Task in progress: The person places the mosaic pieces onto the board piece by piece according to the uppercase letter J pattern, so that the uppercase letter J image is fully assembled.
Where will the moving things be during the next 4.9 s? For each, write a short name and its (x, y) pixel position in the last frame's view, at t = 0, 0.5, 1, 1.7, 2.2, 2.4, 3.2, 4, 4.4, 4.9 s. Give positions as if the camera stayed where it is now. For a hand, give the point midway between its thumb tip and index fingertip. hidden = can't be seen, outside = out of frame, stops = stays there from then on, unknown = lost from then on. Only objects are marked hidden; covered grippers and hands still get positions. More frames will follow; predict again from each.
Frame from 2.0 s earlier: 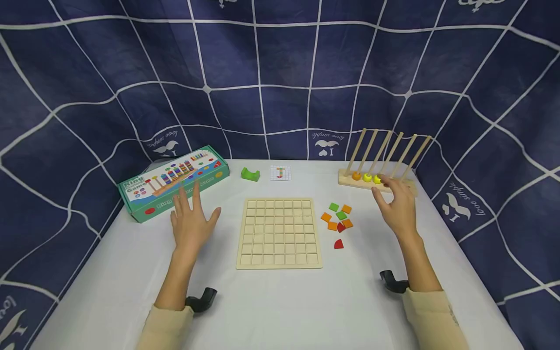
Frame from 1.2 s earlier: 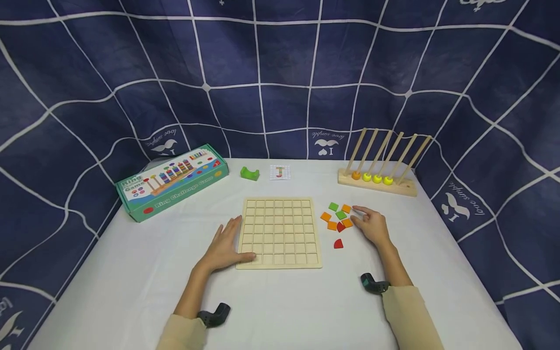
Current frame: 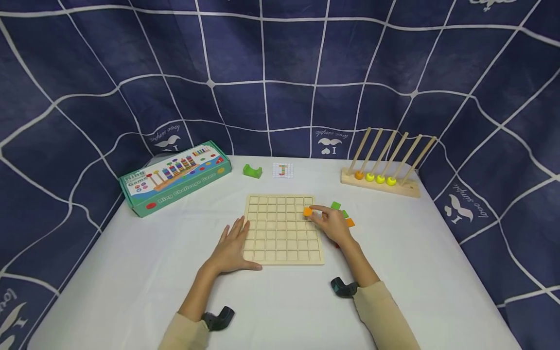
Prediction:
orange square tile: (308, 212) (277, 212) (272, 208) stops
green square tile: (336, 205) (336, 205) (336, 205) (336, 205) (336, 205) (336, 205) (336, 206) (309, 209) (291, 211) (283, 208)
right hand: (307, 213) (275, 213) (269, 208) (271, 208) (303, 208) (319, 207) (336, 208) (309, 210) (290, 212) (281, 208)

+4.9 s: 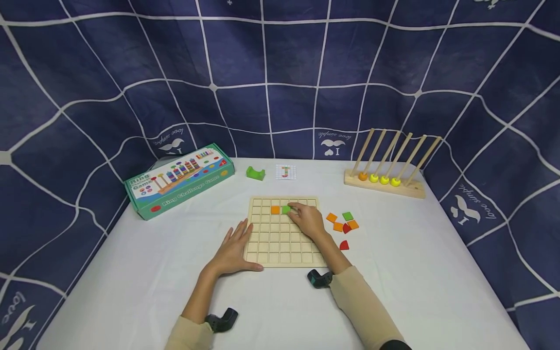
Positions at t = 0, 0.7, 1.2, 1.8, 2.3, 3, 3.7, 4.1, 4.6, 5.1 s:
orange square tile: (332, 218) (332, 218) (332, 218) (331, 217) (323, 213) (295, 210) stops
right hand: (284, 210) (284, 210) (314, 215) (331, 221) (322, 216) (293, 211) (292, 210) (308, 216) (336, 228) (336, 227)

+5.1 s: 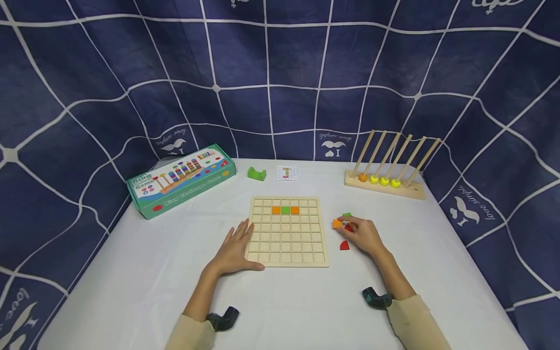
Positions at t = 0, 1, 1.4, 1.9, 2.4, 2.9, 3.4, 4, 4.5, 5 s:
orange square tile: (337, 225) (287, 217) stops
green square tile: (347, 215) (347, 215) (347, 215) (347, 215) (347, 215) (347, 215) (348, 216) (336, 216) (307, 223) (287, 226)
right hand: (337, 227) (284, 219) (282, 219) (283, 219) (302, 216) (342, 216) (348, 219) (337, 219) (306, 225) (285, 228)

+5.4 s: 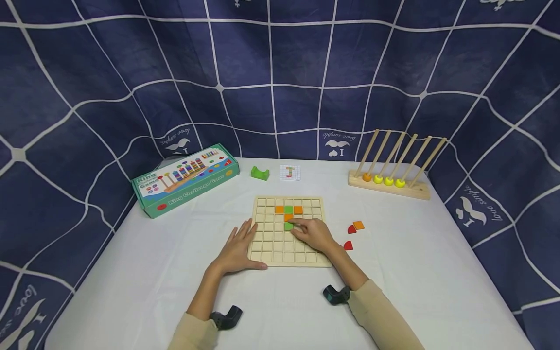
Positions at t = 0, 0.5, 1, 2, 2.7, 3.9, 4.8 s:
orange square tile: (359, 225) (359, 225) (359, 223) (358, 221) (304, 232) (289, 236) (289, 235)
right hand: (286, 228) (297, 225) (339, 223) (361, 224) (303, 234) (288, 239) (342, 229)

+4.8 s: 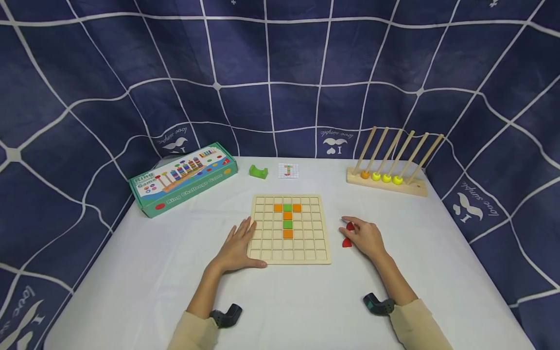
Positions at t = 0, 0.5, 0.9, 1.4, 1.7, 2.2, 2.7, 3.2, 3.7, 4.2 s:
red quarter-circle tile: (350, 227) (354, 225) (354, 224) (349, 224) (338, 225) (296, 238) (288, 243) stops
right hand: (340, 226) (354, 227) (357, 227) (348, 227) (335, 228) (291, 243) (283, 247) (283, 246) (311, 241) (344, 246)

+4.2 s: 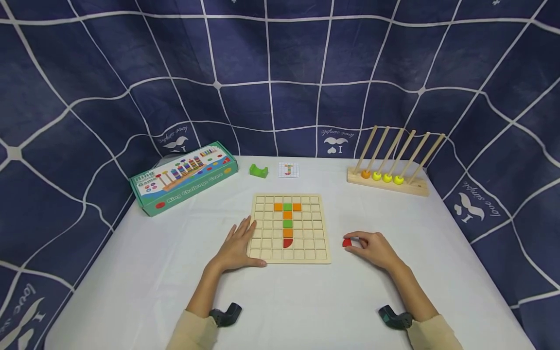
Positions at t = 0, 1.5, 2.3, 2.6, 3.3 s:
red quarter-circle tile: (347, 242) (348, 226) (309, 228) (283, 240) (277, 241)
right hand: (344, 246) (345, 228) (307, 232) (280, 243) (274, 245)

